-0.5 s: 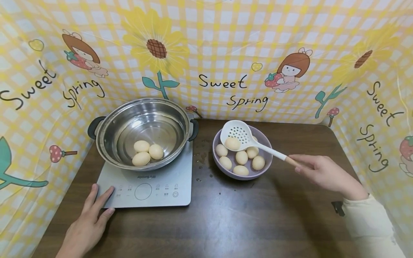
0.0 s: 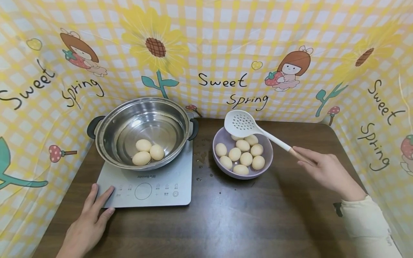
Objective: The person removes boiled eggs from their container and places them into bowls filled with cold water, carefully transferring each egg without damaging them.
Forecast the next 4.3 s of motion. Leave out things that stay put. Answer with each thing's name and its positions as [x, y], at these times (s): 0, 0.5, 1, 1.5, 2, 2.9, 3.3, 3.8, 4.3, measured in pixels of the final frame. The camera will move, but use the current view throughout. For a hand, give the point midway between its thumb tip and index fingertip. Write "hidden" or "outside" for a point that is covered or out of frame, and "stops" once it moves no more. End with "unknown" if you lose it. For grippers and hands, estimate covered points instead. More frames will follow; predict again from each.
white slotted spoon with wooden handle: [261, 131] [255, 135] [243, 131] [213, 126] [194, 125] [183, 138] [180, 144] stops
pale boiled egg: [157, 152] [157, 152] [157, 152] [157, 152] [157, 152] [157, 152] [150, 157] [149, 156] [146, 157]
right hand: [287, 155] [282, 156] [273, 150] [248, 143] [230, 141] [217, 147] [214, 150] [210, 148] [208, 146]

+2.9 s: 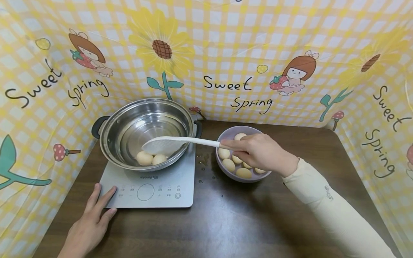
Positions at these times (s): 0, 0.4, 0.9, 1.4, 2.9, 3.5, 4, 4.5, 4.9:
white slotted spoon with wooden handle: [187, 140] [184, 146] [184, 145] [183, 146] [210, 135] [242, 139] [258, 148] [264, 143] [266, 137]
pale boiled egg: [159, 159] [157, 159] [155, 158] [152, 158] [178, 130] [213, 131] [231, 140] [235, 141] [233, 145]
right hand: [220, 150] [218, 153] [214, 150] [212, 148] [245, 140] [278, 150] [289, 161] [289, 158] [291, 154]

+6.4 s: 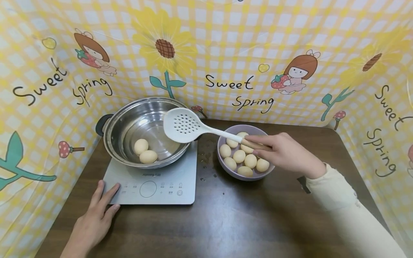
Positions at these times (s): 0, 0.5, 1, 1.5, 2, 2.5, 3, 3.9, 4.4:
white slotted spoon with wooden handle: [208, 130] [184, 126] [183, 135] [179, 143] [177, 145] [178, 146] [179, 142] [207, 136] [232, 138]
pale boiled egg: [148, 156] [148, 156] [148, 156] [146, 159] [149, 156] [147, 155] [147, 144] [176, 131] [202, 131]
right hand: [241, 146] [217, 141] [213, 144] [208, 150] [206, 151] [208, 151] [209, 150] [242, 143] [267, 149]

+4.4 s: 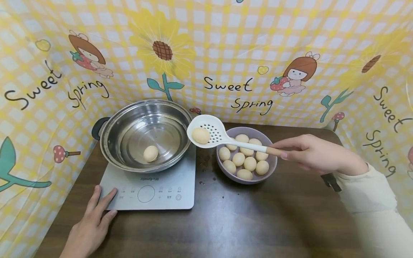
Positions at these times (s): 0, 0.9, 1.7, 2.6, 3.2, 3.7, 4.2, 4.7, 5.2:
white slotted spoon with wooden handle: [232, 141] [265, 146] [269, 135] [223, 129] [195, 130] [187, 139] [179, 148] [177, 149] [180, 146]
pale boiled egg: [201, 135] [238, 144] [237, 148] stops
pale boiled egg: [151, 153] [151, 153] [151, 153] [151, 153] [151, 153] [154, 161] [145, 160] [144, 158] [150, 151]
right hand: [267, 153] [294, 160] [299, 154] [257, 146] [227, 146] [217, 150] [211, 156] [209, 154] [212, 153]

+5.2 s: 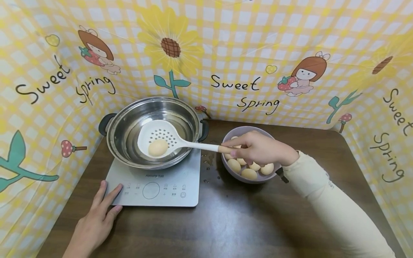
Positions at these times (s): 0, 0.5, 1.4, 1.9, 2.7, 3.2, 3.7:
white slotted spoon with wooden handle: [187, 144] [205, 134] [260, 138] [285, 151] [293, 142] [290, 145] [306, 155]
pale boiled egg: [158, 148] [177, 133] [236, 133] [262, 145] [263, 154] stops
right hand: [218, 151] [239, 144] [292, 158] [314, 175] [316, 179] [314, 184] [311, 184]

